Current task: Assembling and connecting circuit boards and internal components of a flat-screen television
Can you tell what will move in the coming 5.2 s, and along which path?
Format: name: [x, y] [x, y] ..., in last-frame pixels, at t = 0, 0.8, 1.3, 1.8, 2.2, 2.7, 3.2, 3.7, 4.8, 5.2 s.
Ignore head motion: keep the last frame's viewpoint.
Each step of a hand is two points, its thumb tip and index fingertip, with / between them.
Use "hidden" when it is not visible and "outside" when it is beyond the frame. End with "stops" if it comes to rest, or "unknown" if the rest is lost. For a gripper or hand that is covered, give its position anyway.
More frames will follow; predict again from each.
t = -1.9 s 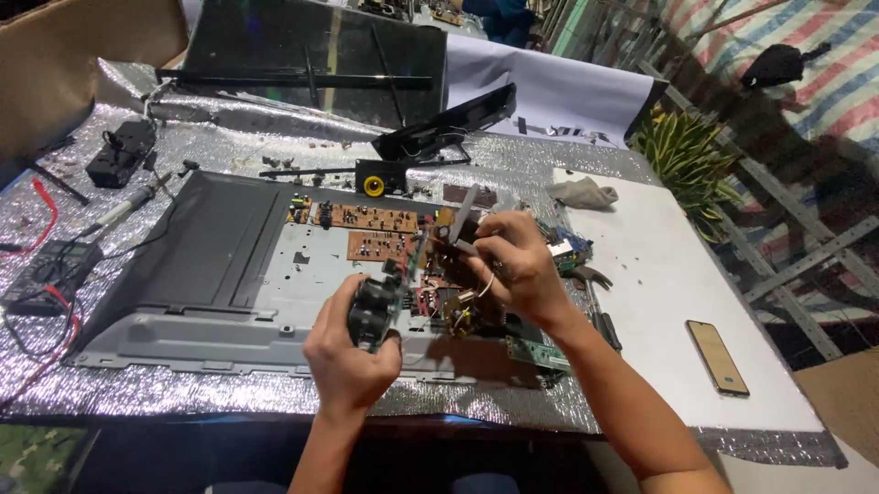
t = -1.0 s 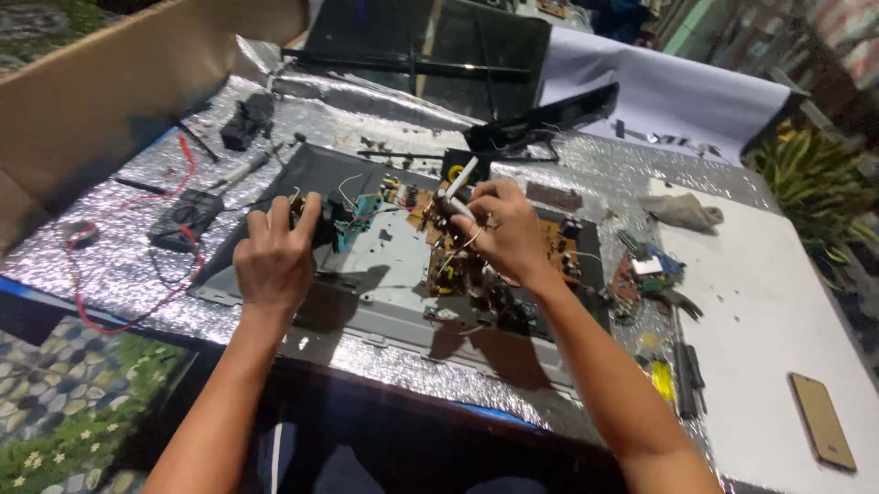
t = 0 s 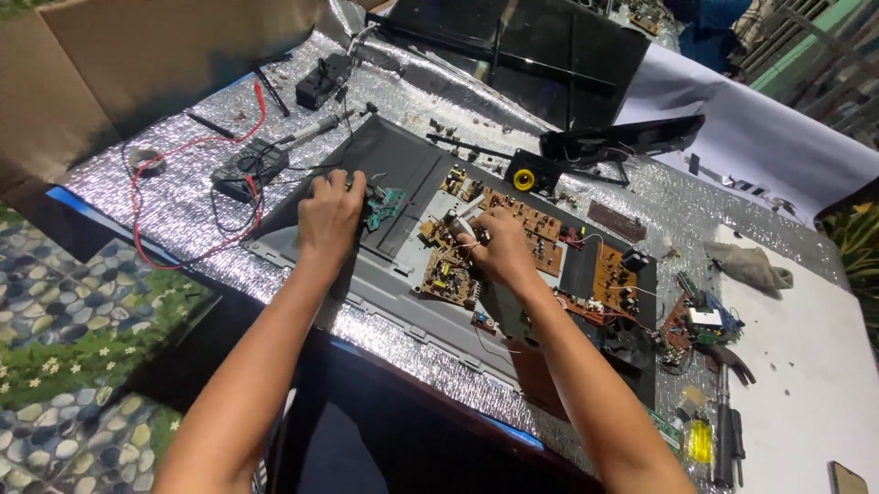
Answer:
teal circuit board with black components: [374, 204] [365, 212] [367, 198] [376, 190] [392, 170] [377, 170] [358, 178] [347, 185] [356, 201] [347, 208]
brown circuit board with silver heat sinks: [453, 228] [449, 240] [443, 238] [441, 226] [453, 190] [450, 179] [440, 187] [435, 191] [440, 200] [434, 204]
small tan circuit board with yellow components: [449, 277] [451, 288] [449, 292] [444, 274] [441, 235] [446, 222] [440, 229] [436, 236] [442, 244] [437, 250]
left hand: [341, 197]/[353, 180] [356, 243]/[357, 178] [348, 211]/[345, 181] [366, 201]/[352, 178] [393, 182]/[367, 172] [376, 182]/[349, 168] [359, 190]/[335, 174] [309, 192]/[306, 160] [316, 216]/[319, 181] [311, 211]/[311, 192]
right hand: [463, 238]/[472, 230] [465, 248]/[469, 238] [462, 249]/[467, 240] [459, 230]/[462, 226] [462, 198]/[466, 195] [463, 181]/[466, 176] [456, 191]/[459, 184] [450, 192]/[456, 189] [455, 205]/[460, 203] [450, 209]/[457, 207]

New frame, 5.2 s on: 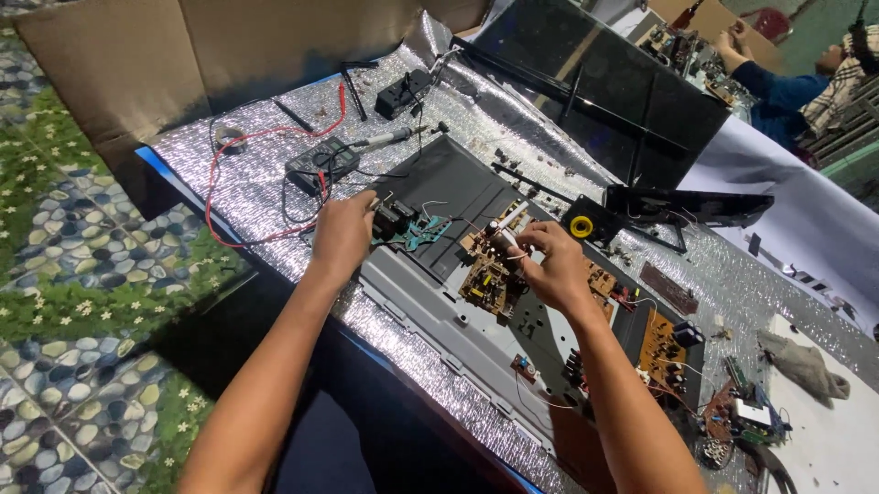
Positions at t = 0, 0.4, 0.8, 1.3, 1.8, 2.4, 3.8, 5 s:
teal circuit board with black components: [405, 224] [415, 217] [417, 217] [419, 213] [439, 197] [447, 187] stops
brown circuit board with silver heat sinks: [496, 239] [500, 240] [500, 239] [500, 239] [505, 225] [505, 214] [512, 215] [506, 222]
small tan circuit board with yellow components: [489, 285] [493, 288] [493, 288] [493, 289] [495, 269] [502, 252] [499, 253] [488, 274]
left hand: [371, 220]/[374, 201] [383, 204]/[384, 188] [385, 213]/[378, 192] [388, 208]/[384, 192] [411, 188]/[408, 173] [417, 183]/[409, 158] [416, 186]/[410, 176] [415, 187]/[409, 175]
right hand: [512, 247]/[518, 246] [514, 250]/[520, 246] [514, 252]/[519, 247] [513, 251]/[518, 246] [519, 232]/[522, 228] [518, 215]/[523, 210] [522, 229]/[525, 224] [508, 268]/[505, 262]

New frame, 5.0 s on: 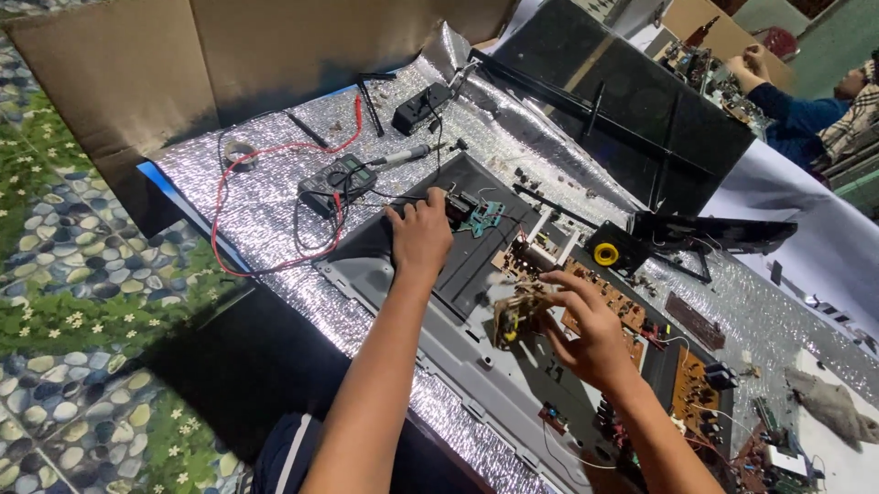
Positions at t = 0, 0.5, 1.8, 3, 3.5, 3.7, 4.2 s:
small tan circuit board with yellow components: [521, 316] [529, 338] [560, 341] [539, 351] [535, 347] [536, 345] [517, 320]
right hand: [542, 310]/[541, 305] [539, 350]/[522, 306] [554, 355]/[583, 297] [530, 380]/[551, 317] [526, 378]/[550, 313] [519, 377]/[549, 312] [492, 304]/[494, 273]

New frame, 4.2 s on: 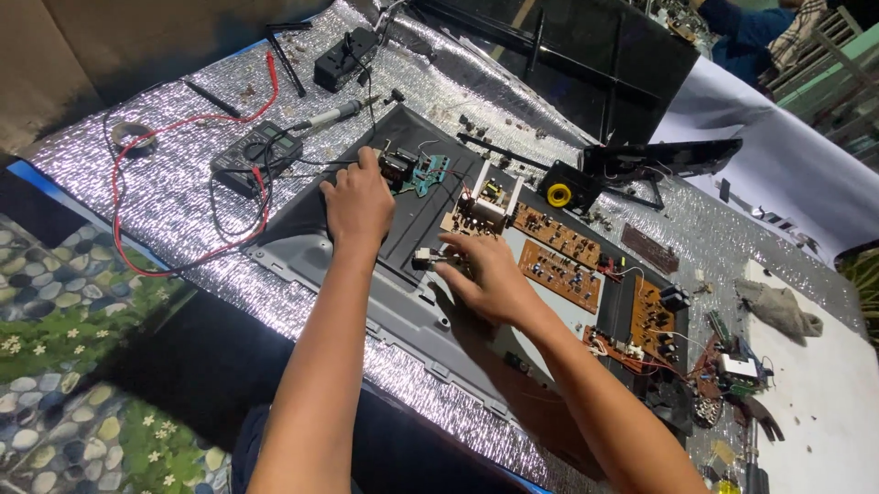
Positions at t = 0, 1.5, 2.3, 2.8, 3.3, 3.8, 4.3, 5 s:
small tan circuit board with yellow components: [464, 281] [470, 309] [471, 305] [475, 308] [476, 305] [484, 299] [483, 298] [447, 268]
left hand: [377, 174]/[365, 160] [379, 179]/[368, 153] [372, 150]/[350, 132] [373, 148]/[352, 135] stops
right hand: [437, 268]/[437, 235] [449, 255]/[445, 250] [448, 263]/[443, 256] [463, 245]/[463, 237] [466, 230]/[473, 209] [511, 221]/[521, 186] [473, 322]/[502, 278] [456, 276]/[468, 285]

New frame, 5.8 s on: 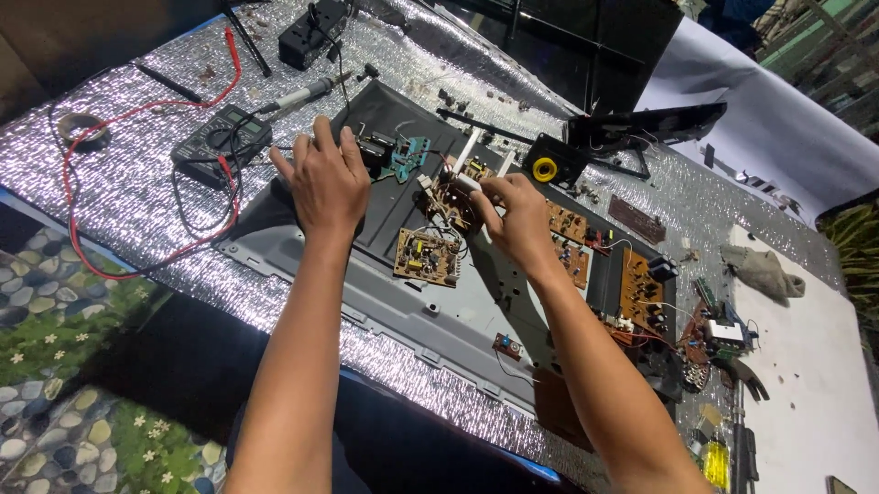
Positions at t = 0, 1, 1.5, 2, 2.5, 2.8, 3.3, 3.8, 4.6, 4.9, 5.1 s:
small tan circuit board with yellow components: [429, 257] [429, 257] [429, 257] [429, 257] [434, 284] [432, 274] [402, 255] [407, 264] [412, 266] stops
left hand: [346, 131]/[329, 123] [354, 137]/[344, 157] [352, 137]/[343, 156] [353, 134]/[343, 153] [351, 135]/[342, 152] [351, 134]/[341, 151] stops
right hand: [474, 195]/[479, 188] [477, 210]/[492, 175] [478, 210]/[481, 183] [480, 220]/[479, 182] [438, 317]/[434, 256] [428, 304]/[439, 243] [387, 267]/[412, 225] [386, 280]/[411, 239] [436, 253]/[446, 232] [444, 243]/[440, 236] [445, 237]/[436, 230]

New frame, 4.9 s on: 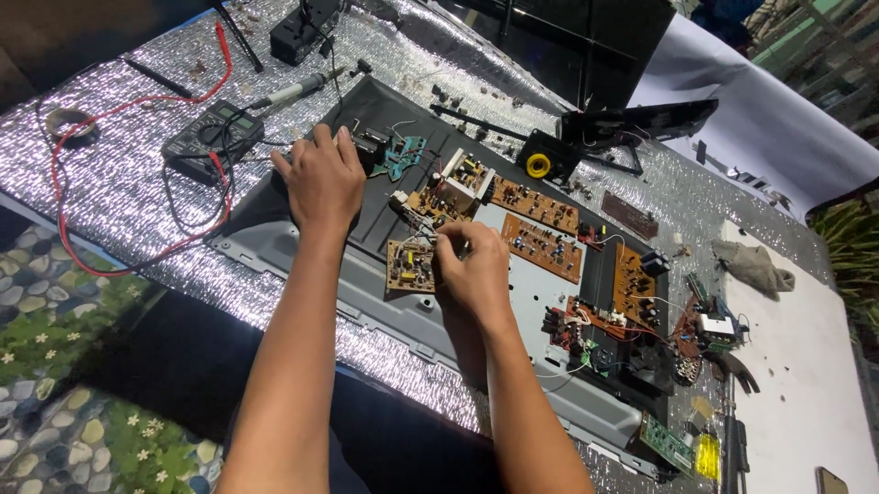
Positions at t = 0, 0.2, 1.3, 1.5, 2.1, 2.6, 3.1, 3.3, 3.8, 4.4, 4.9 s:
brown circuit board with silver heat sinks: [453, 191] [453, 191] [453, 191] [453, 191] [453, 191] [453, 191] [453, 191] [453, 191] [440, 192] stops
left hand: [343, 131]/[334, 144] [346, 132]/[334, 142] [354, 137]/[354, 135] [352, 138]/[352, 139] [349, 135]/[351, 135] [357, 140]/[356, 136] [441, 295]/[445, 275] [453, 309]/[452, 284] [442, 314]/[438, 273] [432, 311]/[435, 278] [432, 310]/[435, 279]
right hand: [441, 240]/[437, 233] [443, 233]/[433, 226] [477, 248]/[473, 231] [460, 250]/[464, 233] [463, 241]/[474, 223] [461, 243]/[470, 229] [461, 244]/[457, 233] [461, 245]/[458, 233] [447, 209]/[439, 185] [437, 202]/[433, 197] [424, 211]/[418, 203]

